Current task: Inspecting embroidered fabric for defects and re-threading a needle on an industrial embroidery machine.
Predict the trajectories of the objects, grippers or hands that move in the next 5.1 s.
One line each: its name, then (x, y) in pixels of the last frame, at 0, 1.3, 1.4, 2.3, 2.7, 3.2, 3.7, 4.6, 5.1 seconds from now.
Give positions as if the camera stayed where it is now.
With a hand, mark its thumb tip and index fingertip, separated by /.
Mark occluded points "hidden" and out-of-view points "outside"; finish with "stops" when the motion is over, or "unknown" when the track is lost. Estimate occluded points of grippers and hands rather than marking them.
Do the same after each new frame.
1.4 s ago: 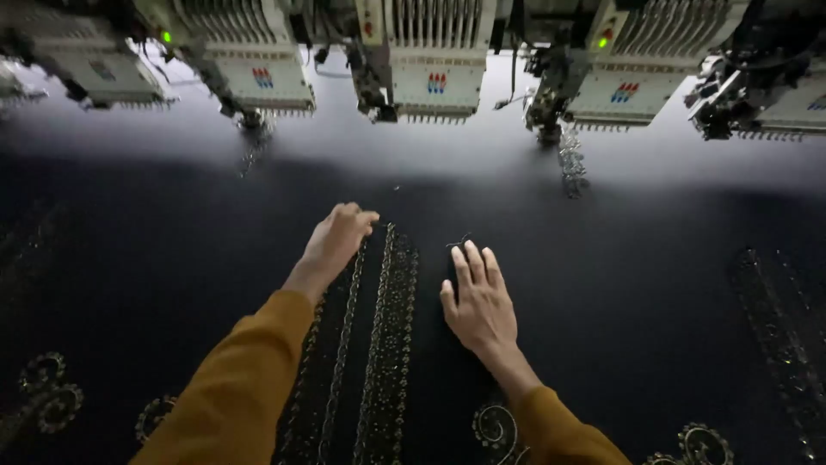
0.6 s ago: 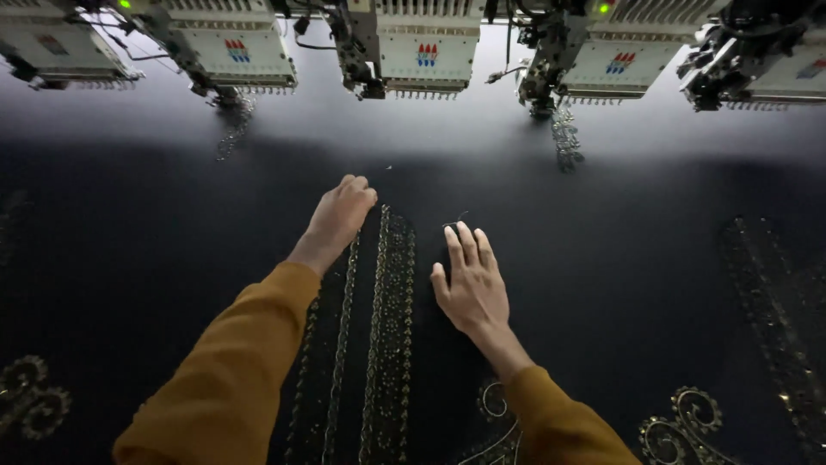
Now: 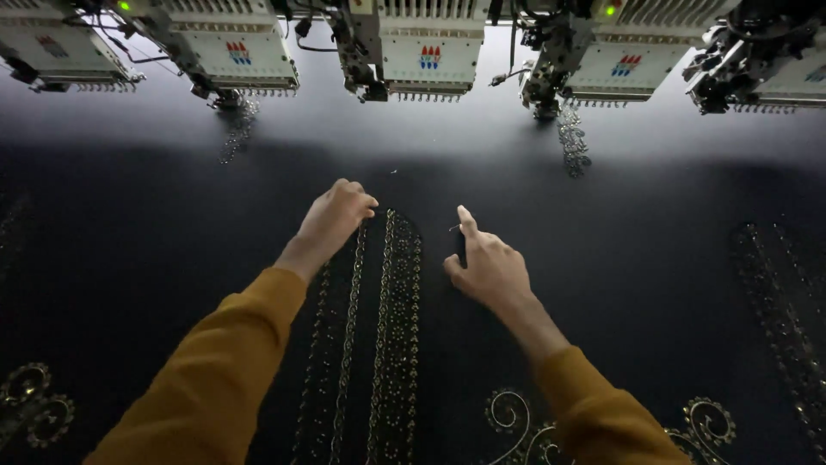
thin loose thread strand: (456, 229) (456, 229) (456, 229) (456, 229) (456, 229) (456, 229) (456, 229) (456, 229) (476, 269)
small pale thread scrap: (394, 172) (394, 172) (394, 172) (394, 172) (394, 172) (394, 172) (394, 172) (433, 233) (464, 281)
left hand: (377, 206)/(367, 213) (340, 186)/(339, 190) (360, 191)/(355, 195) (356, 233)/(347, 240) (368, 227)/(357, 229) (357, 200)/(356, 207) (347, 216)/(345, 225) (383, 176)/(388, 178) (447, 277)/(455, 246)
right hand: (456, 262)/(462, 208) (473, 286)/(466, 235) (472, 286)/(465, 235) (457, 293)/(455, 240) (456, 300)/(453, 246) (450, 303)/(446, 248) (447, 305)/(442, 250) (432, 312)/(443, 260) (492, 309)/(506, 265)

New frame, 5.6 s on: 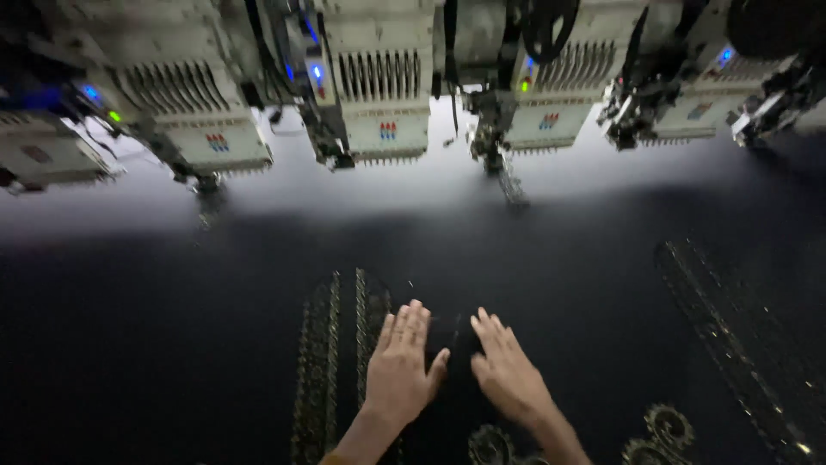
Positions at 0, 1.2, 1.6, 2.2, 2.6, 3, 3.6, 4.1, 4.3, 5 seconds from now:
left hand: (449, 350)/(427, 309) (456, 316)/(411, 284) (464, 389)/(433, 337) (479, 357)/(446, 312) outside/(483, 433) outside outside outside outside outside
right hand: (477, 357)/(472, 320) (497, 434)/(502, 378) (492, 447)/(495, 383) (495, 457)/(494, 390) outside/(490, 427) outside outside outside outside outside

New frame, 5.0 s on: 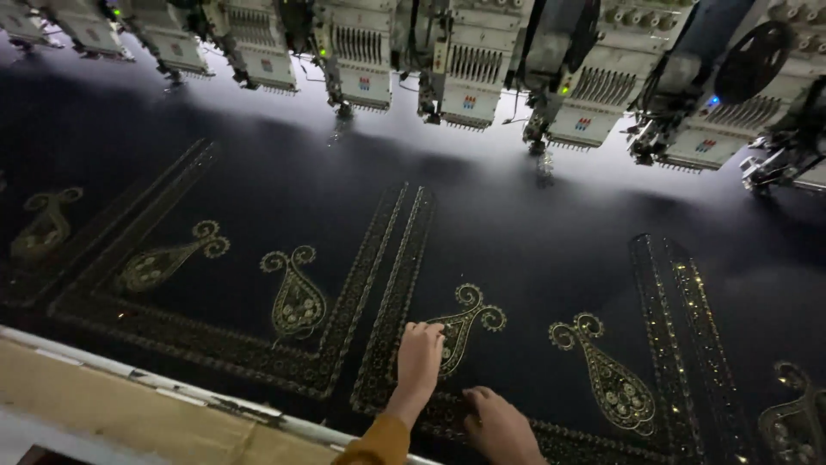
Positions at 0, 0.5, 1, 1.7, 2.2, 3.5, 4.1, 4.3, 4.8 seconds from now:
left hand: (442, 338)/(441, 326) (444, 325)/(442, 334) (433, 342)/(437, 355) (444, 344)/(436, 349) (453, 370)/(446, 380) (423, 347)/(419, 358) (437, 341)/(445, 353) (437, 346)/(435, 347) (437, 347)/(439, 345)
right hand: (465, 415)/(463, 396) (468, 399)/(463, 397) (466, 364)/(470, 338) (460, 374)/(466, 343) (465, 386)/(464, 347) (471, 401)/(469, 364) (474, 382)/(474, 370) (477, 358)/(467, 323) (476, 380)/(466, 336)

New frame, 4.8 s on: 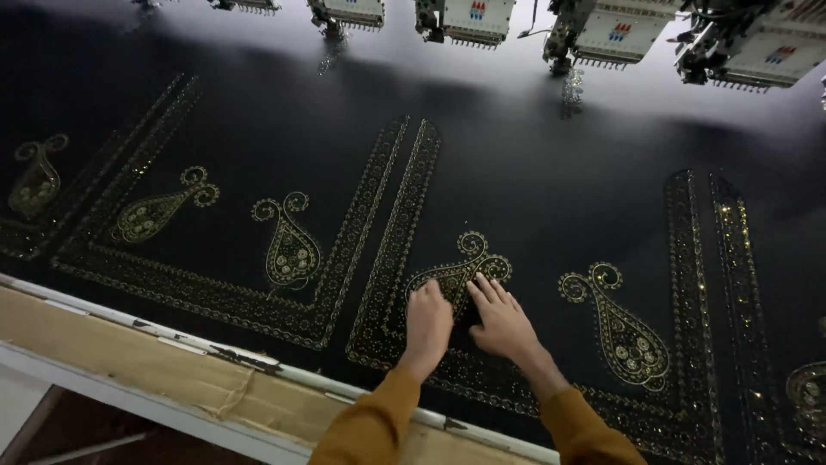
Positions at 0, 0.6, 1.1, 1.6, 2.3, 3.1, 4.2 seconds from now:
left hand: (436, 296)/(439, 294) (444, 297)/(443, 287) (436, 293)/(437, 302) (423, 317)/(434, 310) (415, 333)/(423, 330) (437, 293)/(443, 304) (394, 319)/(397, 324)
right hand: (476, 330)/(468, 284) (476, 339)/(470, 294) (476, 343)/(469, 298) (470, 347)/(469, 303) (472, 358)/(470, 311) (459, 371)/(465, 321) (458, 350)/(462, 323)

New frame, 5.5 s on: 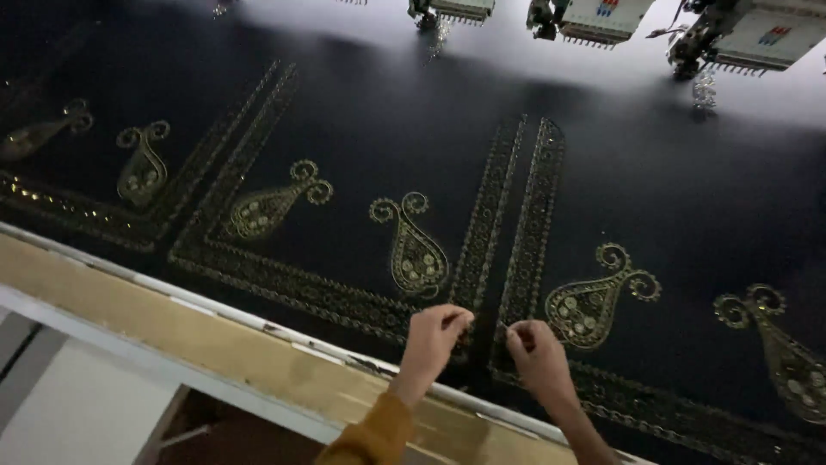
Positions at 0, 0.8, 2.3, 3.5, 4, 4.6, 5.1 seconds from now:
left hand: (473, 314)/(472, 322) (406, 244)/(387, 257) (420, 225)/(420, 228) (429, 291)/(429, 300) (405, 218)/(418, 211) (409, 233)/(408, 235) (400, 227)/(425, 224)
right hand: (510, 332)/(511, 334) (439, 287)/(451, 273) (427, 296)/(446, 265) (448, 327)/(448, 280) (434, 329)/(439, 280) (428, 324)/(434, 282) (427, 326)/(435, 284)

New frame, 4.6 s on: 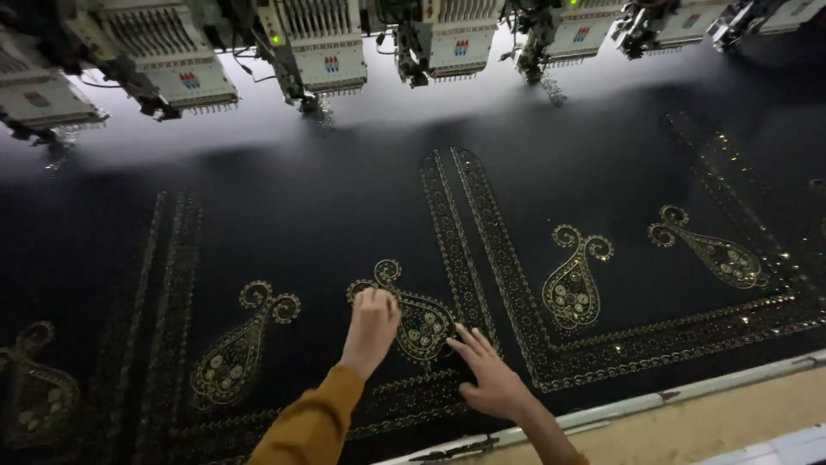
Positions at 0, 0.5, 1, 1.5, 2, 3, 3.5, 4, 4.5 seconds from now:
left hand: (393, 305)/(392, 307) (377, 303)/(400, 288) (385, 298)/(379, 304) (399, 296)/(398, 289) (396, 311)/(402, 313) (438, 344)/(404, 301) (431, 392)/(410, 346) (371, 348)/(377, 324) (388, 346)/(385, 353)
right hand: (464, 382)/(445, 339) (463, 384)/(445, 340) (460, 387)/(442, 342) (470, 394)/(440, 343) (469, 401)/(442, 346) (482, 400)/(446, 356) (483, 399)/(450, 359) (480, 403)/(449, 361) (475, 399)/(450, 360)

